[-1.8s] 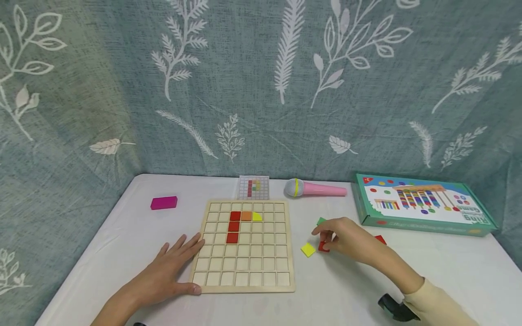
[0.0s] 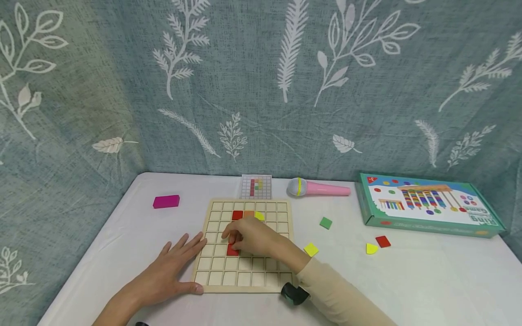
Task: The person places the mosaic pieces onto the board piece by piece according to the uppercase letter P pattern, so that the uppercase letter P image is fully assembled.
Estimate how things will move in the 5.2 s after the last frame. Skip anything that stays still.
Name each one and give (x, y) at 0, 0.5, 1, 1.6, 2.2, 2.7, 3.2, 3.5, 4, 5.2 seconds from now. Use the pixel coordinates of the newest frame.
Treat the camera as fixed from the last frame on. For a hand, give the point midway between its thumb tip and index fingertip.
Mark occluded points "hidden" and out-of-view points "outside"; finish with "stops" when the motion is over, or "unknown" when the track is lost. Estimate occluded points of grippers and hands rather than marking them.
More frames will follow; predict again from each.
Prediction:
red square tile: (383, 241) (383, 241) (383, 241) (384, 241) (385, 241) (391, 246) (384, 240) (363, 235) (333, 233) (246, 254)
right hand: (219, 241) (226, 239) (282, 232) (338, 231) (362, 239) (369, 239) (363, 233) (342, 229) (316, 227) (233, 245)

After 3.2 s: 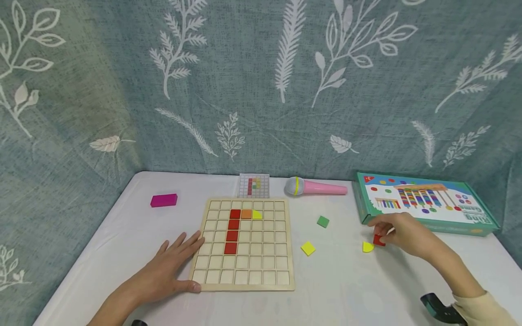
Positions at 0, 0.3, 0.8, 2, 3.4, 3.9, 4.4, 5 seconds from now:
red square tile: (379, 240) (358, 235) (329, 233) (243, 253) (227, 263) stops
green square tile: (323, 221) (323, 221) (323, 221) (323, 221) (323, 221) (322, 221) (322, 222) (315, 229)
right hand: (359, 233) (339, 229) (313, 227) (231, 244) (220, 250) (281, 217) (306, 215) (300, 219)

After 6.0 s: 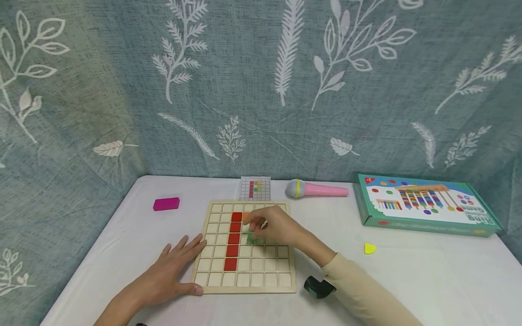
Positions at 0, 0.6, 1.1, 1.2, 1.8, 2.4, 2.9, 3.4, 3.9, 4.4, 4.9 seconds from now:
yellow quarter-circle tile: (369, 248) (369, 248) (369, 248) (369, 248) (369, 248) (369, 248) (369, 246) (355, 245) (328, 238) (299, 237) (286, 238)
right hand: (239, 229) (232, 231) (234, 230) (237, 228) (288, 225) (333, 233) (348, 243) (337, 239) (312, 231) (286, 232) (267, 229)

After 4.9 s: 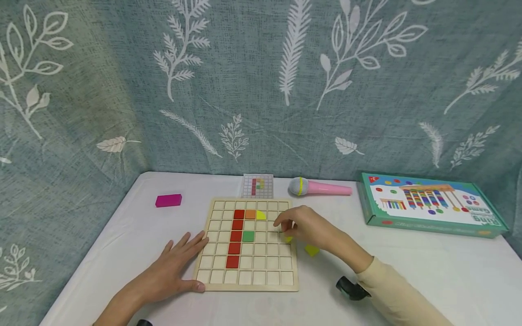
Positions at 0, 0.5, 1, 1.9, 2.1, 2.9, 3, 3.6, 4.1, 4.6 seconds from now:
yellow quarter-circle tile: (289, 238) (261, 236) stops
yellow square tile: (312, 250) (312, 250) (312, 250) (312, 250) (312, 250) (312, 248) (312, 248) (299, 237) (273, 221) (262, 223)
right hand: (269, 228) (244, 226) (246, 230) (265, 227) (277, 230) (298, 247) (298, 247) (285, 231) (260, 215) (248, 216)

